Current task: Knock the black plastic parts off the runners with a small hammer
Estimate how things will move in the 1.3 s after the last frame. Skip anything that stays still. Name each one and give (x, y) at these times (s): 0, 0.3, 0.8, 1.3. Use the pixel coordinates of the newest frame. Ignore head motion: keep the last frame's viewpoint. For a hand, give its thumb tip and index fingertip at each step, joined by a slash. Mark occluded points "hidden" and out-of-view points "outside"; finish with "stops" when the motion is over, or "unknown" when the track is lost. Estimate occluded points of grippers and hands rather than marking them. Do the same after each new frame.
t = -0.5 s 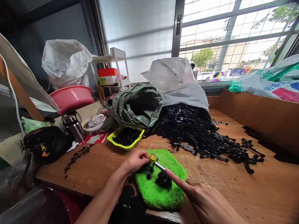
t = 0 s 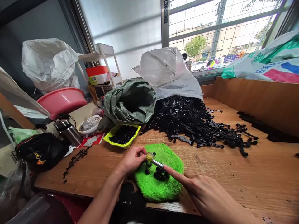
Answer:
small hammer with yellow and black head: (158, 164) (159, 161) (169, 159) (178, 157)
black plastic runner with parts: (148, 161) (149, 161) (141, 157) (140, 155)
right hand: (191, 183)/(167, 163) (192, 182)/(166, 163) (197, 181)/(176, 162) (202, 181)/(186, 162)

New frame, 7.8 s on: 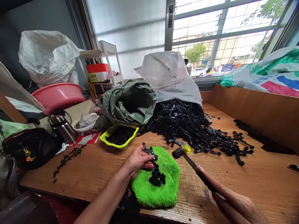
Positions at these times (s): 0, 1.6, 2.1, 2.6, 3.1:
small hammer with yellow and black head: (192, 164) hidden hidden (170, 169) (174, 164)
black plastic runner with parts: (150, 154) (138, 167) (144, 171) stops
left hand: (157, 155)/(150, 151) (138, 163)/(143, 158) (148, 168)/(150, 168) (148, 167)/(147, 173) (149, 166)/(145, 175)

